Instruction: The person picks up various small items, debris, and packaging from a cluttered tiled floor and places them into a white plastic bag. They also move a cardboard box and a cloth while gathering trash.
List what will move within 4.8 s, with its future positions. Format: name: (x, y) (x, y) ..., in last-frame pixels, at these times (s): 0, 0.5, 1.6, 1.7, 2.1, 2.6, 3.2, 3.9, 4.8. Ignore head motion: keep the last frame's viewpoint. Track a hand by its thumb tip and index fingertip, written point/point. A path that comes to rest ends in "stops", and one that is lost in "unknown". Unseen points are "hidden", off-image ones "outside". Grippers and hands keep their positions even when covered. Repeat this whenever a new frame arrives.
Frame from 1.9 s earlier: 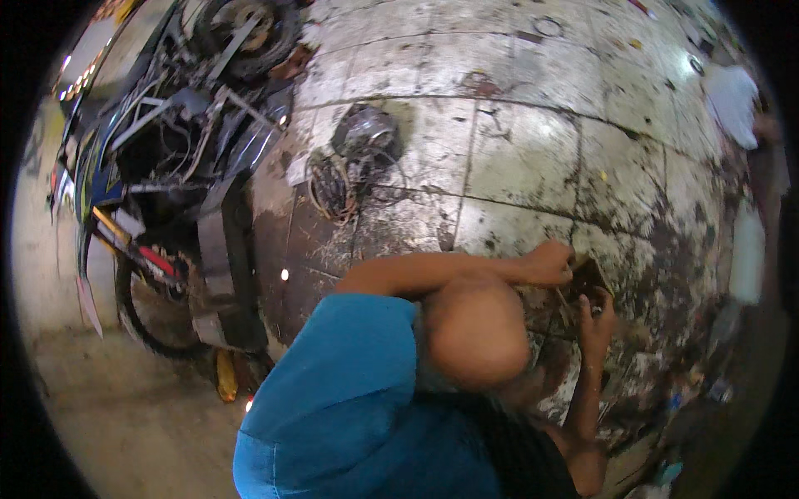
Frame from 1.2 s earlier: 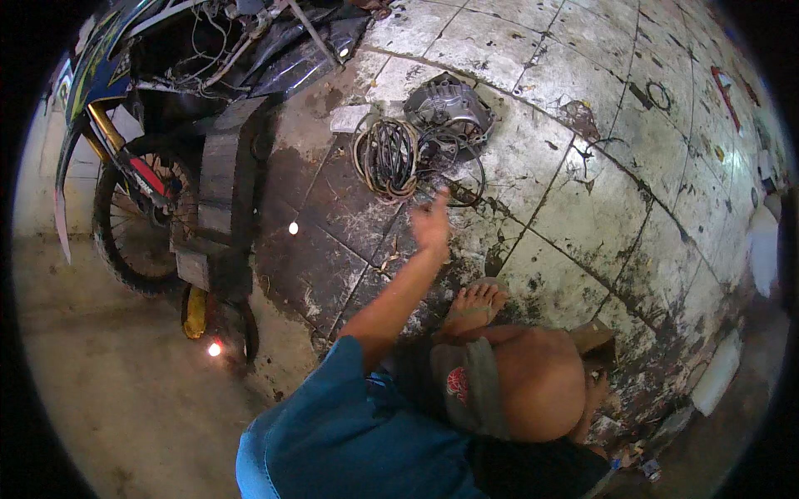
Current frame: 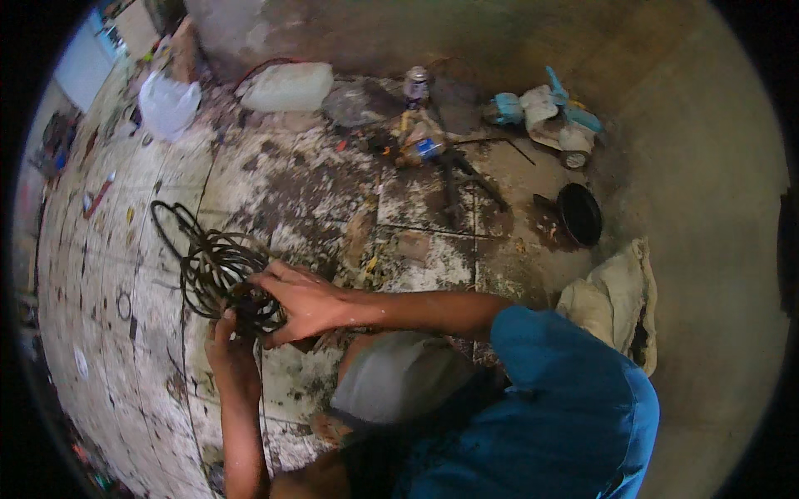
small open cardboard box: (306, 315) (306, 315) (306, 315) (306, 315) (306, 315) (306, 315) (296, 331) (245, 353) (199, 292)
coil of dark cable: (225, 274) (558, 140) hidden hidden hidden hidden hidden (587, 115) hidden
metal engine cover: hidden hidden (235, 479) (231, 458) (228, 300) (488, 200) (541, 239) (553, 241) (553, 241)
left hand: (228, 320)/(233, 302) (220, 392)/(225, 383) (260, 471)/(263, 470) (261, 454)/(264, 453) (263, 337)/(272, 335) (286, 304)/(255, 312) (284, 345)/(284, 345) (241, 375)/(239, 371) (192, 326)/(193, 323)
right hand: (277, 350)/(258, 284) (567, 127)/(556, 126) (331, 236)/(330, 223) (317, 263)/(313, 249) (285, 275)/(281, 259) (519, 234)/(499, 227) (573, 249)/(560, 244) (408, 207)/(412, 196) (498, 220)/(492, 207)

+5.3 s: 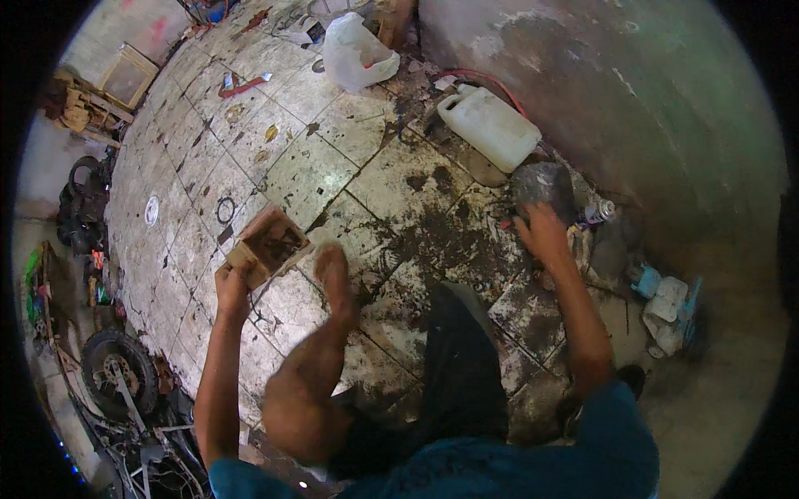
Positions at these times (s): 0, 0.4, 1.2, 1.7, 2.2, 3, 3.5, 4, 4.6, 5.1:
small open cardboard box: (270, 243) (301, 192) (356, 144) (329, 168) (348, 165) (366, 187) (371, 188) (385, 185) hidden hidden
white plastic jerrycan: (491, 127) (504, 131) (635, 156) (662, 275) (643, 352) stops
dark grimy scrap: hidden hidden (445, 122) (445, 122) (446, 125) (446, 131) (484, 148) (539, 284) (564, 420) (584, 489)
left hand: (250, 262)/(253, 253) (286, 212)/(287, 210) (336, 152)/(337, 150) (302, 177)/(300, 177) (319, 177)/(320, 177) (344, 199)/(348, 195) (346, 198)/(346, 199) (360, 188)/(364, 186) (373, 183)/(372, 186) (382, 178)/(381, 184)
right hand: (519, 220)/(527, 208) (441, 123)/(447, 119) (678, 175)/(694, 169) (698, 303)/(708, 294) (654, 370)/(663, 369) (448, 139)/(464, 135) (488, 161)/(494, 157) (533, 304)/(540, 299) (562, 426)/(566, 427) outside

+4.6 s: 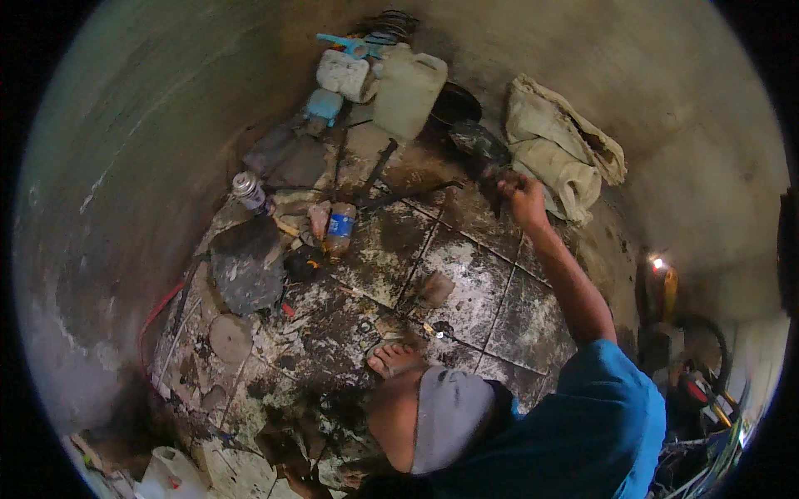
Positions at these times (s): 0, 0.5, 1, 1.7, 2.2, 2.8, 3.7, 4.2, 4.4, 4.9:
metal hex key: (218, 466) (218, 466) (218, 466) (218, 466) (234, 476) (256, 488) (275, 476) (287, 482) hidden hidden
small dark flat strip: (206, 408) (206, 408) (206, 408) (206, 408) (211, 397) (217, 385) (297, 347) (267, 303) hidden hidden
dark grimy scrap: (494, 188) (562, 123) hidden hidden hidden hidden hidden hidden hidden hidden
left hand: (285, 452)/(288, 448) (277, 449)/(282, 443) (282, 476)/(288, 463) (238, 462)/(235, 463) (277, 484)/(272, 482) (277, 477)/(286, 480) (291, 462)/(296, 464) (305, 469)/(311, 470) (303, 469)/(309, 471) (311, 473)/(317, 476)
right hand: (500, 184)/(499, 176) (580, 142)/(582, 138) (357, 286)/(349, 278) (291, 409)/(280, 409) (206, 410)/(202, 399) (232, 380)/(226, 365) (312, 343)/(309, 331) (260, 290)/(263, 287) (218, 201)/(218, 207) (292, 153)/(293, 141)

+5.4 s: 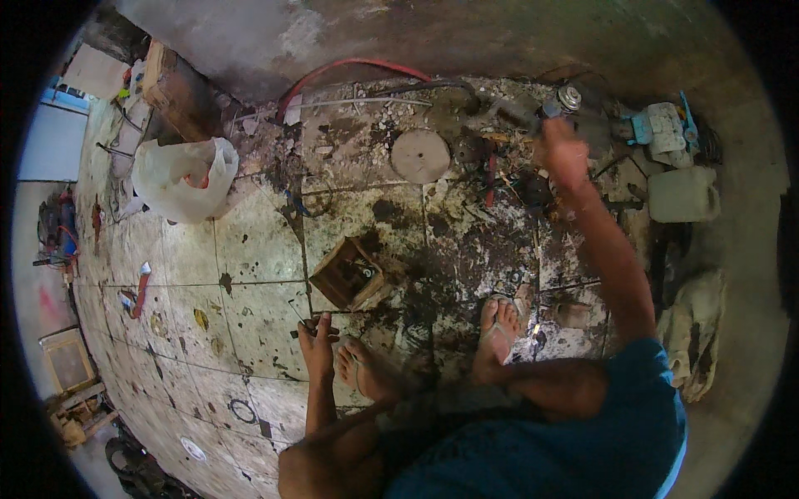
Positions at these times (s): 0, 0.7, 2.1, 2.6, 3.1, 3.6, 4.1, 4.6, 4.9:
small open cardboard box: (348, 273) (353, 274) (216, 378) (168, 378) (136, 412) (86, 415) hidden hidden hidden
white plastic bag: (184, 178) (184, 178) (184, 178) (167, 190) (197, 181) (204, 168) (41, 245) hidden hidden
left hand: (324, 316)/(321, 319) (343, 286)/(327, 294) (229, 398)/(226, 394) (182, 399)/(180, 393) (141, 438)/(151, 439) (91, 445)/(101, 446) unknown
right hand: (535, 143)/(543, 131) (649, 170)/(662, 161) (460, 126)/(461, 111) (172, 210)/(173, 183) (220, 175)/(231, 172) (234, 144)/(250, 127) (78, 345)/(85, 320) unknown

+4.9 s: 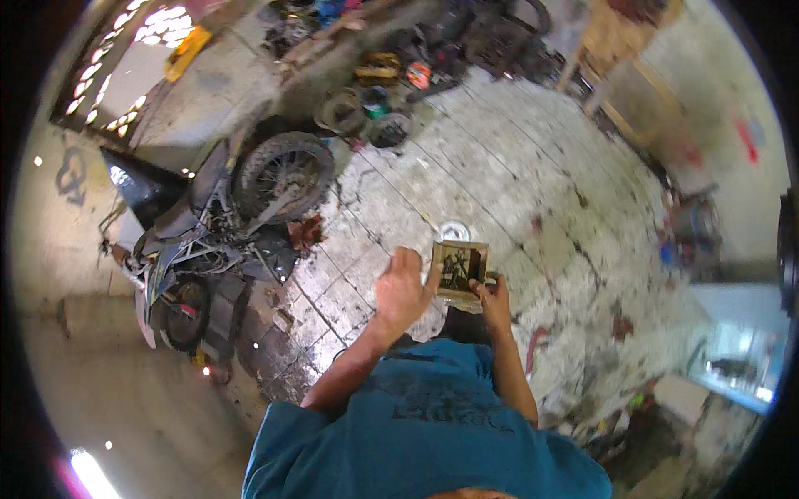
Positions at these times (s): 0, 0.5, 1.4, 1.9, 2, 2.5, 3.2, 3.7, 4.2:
small open cardboard box: (458, 269) (430, 146) (374, 55) (307, 44) (294, 49) (256, 40) (266, 37) (262, 28) (260, 28)
left hand: (436, 273)/(419, 262) (359, 139)/(360, 143) (250, 53)/(251, 56) (180, 51)/(173, 56) (180, 52)/(172, 56) (247, 136)/(245, 139) (242, 135)/(241, 140) (245, 144)/(246, 149) (279, 85)/(284, 93)
right hand: (472, 285)/(486, 277) (451, 163)/(463, 161) (396, 67)/(408, 73) (328, 53)/(337, 55) (314, 57)/(322, 61) (267, 49)/(271, 53) (280, 41)/(279, 50) (273, 40)/(276, 46) (376, 133)/(385, 145)

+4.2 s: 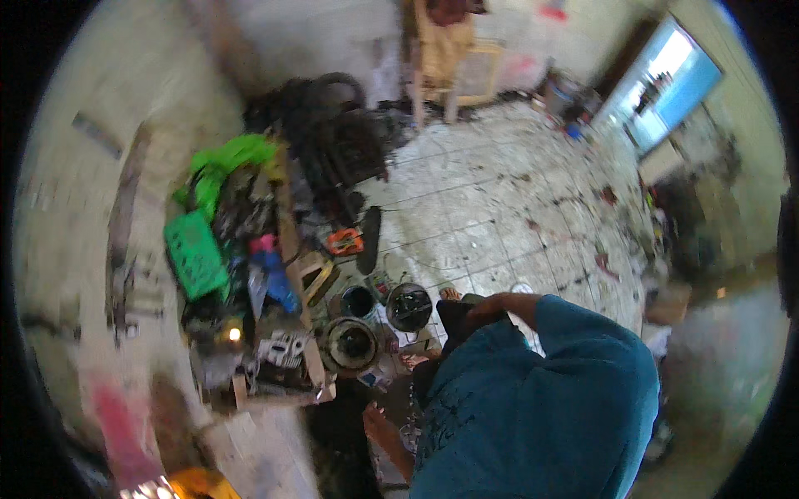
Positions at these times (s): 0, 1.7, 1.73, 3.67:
left hand: (370, 409)/(375, 405) (564, 157)/(557, 163) (562, 159)/(554, 164) (591, 104)/(586, 107)
right hand: (469, 321)/(476, 319) (580, 278)/(568, 284) (583, 274)/(571, 280) (646, 174)/(642, 179)

